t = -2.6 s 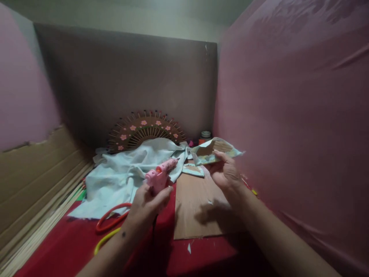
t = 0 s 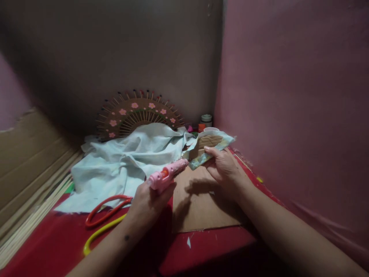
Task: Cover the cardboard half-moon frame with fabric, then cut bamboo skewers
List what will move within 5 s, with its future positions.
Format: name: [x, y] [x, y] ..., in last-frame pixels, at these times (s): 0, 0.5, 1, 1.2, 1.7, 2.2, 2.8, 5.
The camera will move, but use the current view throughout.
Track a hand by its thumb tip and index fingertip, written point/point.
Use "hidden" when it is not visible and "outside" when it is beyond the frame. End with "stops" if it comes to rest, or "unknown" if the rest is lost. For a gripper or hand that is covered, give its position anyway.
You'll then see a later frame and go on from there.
large cardboard half-moon with floral fabric: [209, 146] [206, 149] [204, 150] [202, 151] [199, 153] [198, 154] [197, 156] [207, 139]
right hand: [205, 148]/[208, 140] [202, 150]/[203, 140] [201, 152]/[203, 142] [199, 154]/[200, 145] [196, 156]/[194, 147] [194, 157]/[192, 147] [191, 161]/[189, 146] [205, 139]/[207, 134]

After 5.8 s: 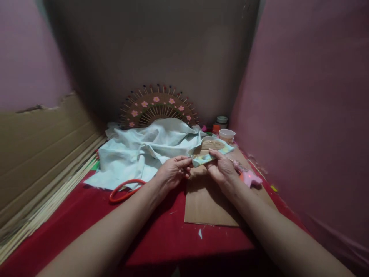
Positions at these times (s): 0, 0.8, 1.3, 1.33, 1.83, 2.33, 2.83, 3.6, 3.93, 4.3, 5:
large cardboard half-moon with floral fabric: [210, 149] [211, 151] [211, 151] [211, 151] [211, 151] [211, 151] [211, 151] [207, 153] stops
left hand: [194, 159]/[191, 162] [198, 163]/[191, 165] [200, 163]/[192, 166] [200, 163]/[193, 166] [199, 164]/[192, 166] [199, 165]/[189, 160] [198, 165]/[193, 151] [195, 148]/[200, 152] [191, 149]/[200, 154] [194, 153]/[191, 148] [193, 156]/[191, 160]
right hand: [208, 151]/[212, 143] [207, 152]/[211, 146] [207, 152]/[212, 148] [207, 152]/[212, 148] [207, 152]/[212, 148] [207, 153]/[212, 148] [207, 152]/[212, 146] [203, 155]/[205, 145] [203, 156]/[204, 146] [202, 159]/[204, 149] [203, 156]/[206, 147]

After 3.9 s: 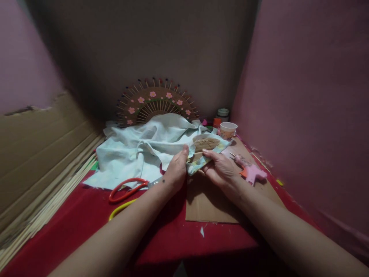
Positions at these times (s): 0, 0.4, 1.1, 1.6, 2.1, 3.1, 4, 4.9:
large cardboard half-moon with floral fabric: [205, 149] [205, 151] [206, 149] [202, 152] [200, 156] [202, 155] [200, 156] [195, 161]
left hand: [190, 145]/[199, 150] [194, 149]/[191, 144] [193, 152]/[191, 156] [188, 149]/[187, 147] [187, 151]/[188, 152] [193, 155]/[186, 156] [194, 162]/[186, 164] [189, 149]/[190, 155]
right hand: [203, 151]/[204, 141] [202, 154]/[204, 144] [203, 152]/[206, 142] [200, 154]/[202, 145] [197, 159]/[197, 148] [197, 158]/[198, 150] [201, 153]/[200, 148] [193, 159]/[192, 151]

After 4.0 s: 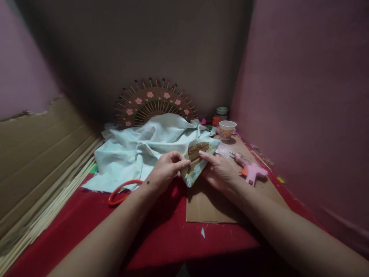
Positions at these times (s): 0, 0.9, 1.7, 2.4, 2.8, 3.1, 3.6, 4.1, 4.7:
large cardboard half-moon with floral fabric: [198, 156] [194, 161] [197, 164] [196, 165] [199, 160] [199, 161] [202, 161] [205, 158] [204, 157]
left hand: [192, 162]/[185, 165] [188, 150]/[189, 156] [187, 155]/[192, 147] [191, 158]/[188, 161] [187, 151]/[187, 159] [193, 156]/[193, 167] [193, 154]/[191, 166] [197, 161]/[193, 174] [194, 160]/[191, 168]
right hand: [199, 153]/[199, 148] [192, 160]/[191, 152] [195, 160]/[195, 153] [195, 161]/[194, 155] [198, 154]/[199, 147] [199, 154]/[199, 150] [202, 154]/[200, 147] [204, 152]/[201, 145] [202, 156]/[201, 148]

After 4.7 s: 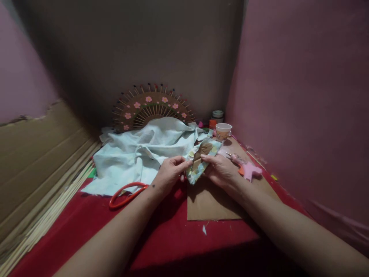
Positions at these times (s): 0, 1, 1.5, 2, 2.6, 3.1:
pink hot glue gun: [247, 168] [247, 168] hidden hidden [181, 147] hidden
large cardboard half-moon with floral fabric: [203, 158] [203, 156] [271, 115] [321, 109] [246, 127] [240, 135]
right hand: [201, 157]/[199, 149] [198, 157]/[194, 154] [261, 116]/[267, 104] [298, 110]/[300, 103] [236, 126]/[235, 124] [229, 135]/[225, 133]

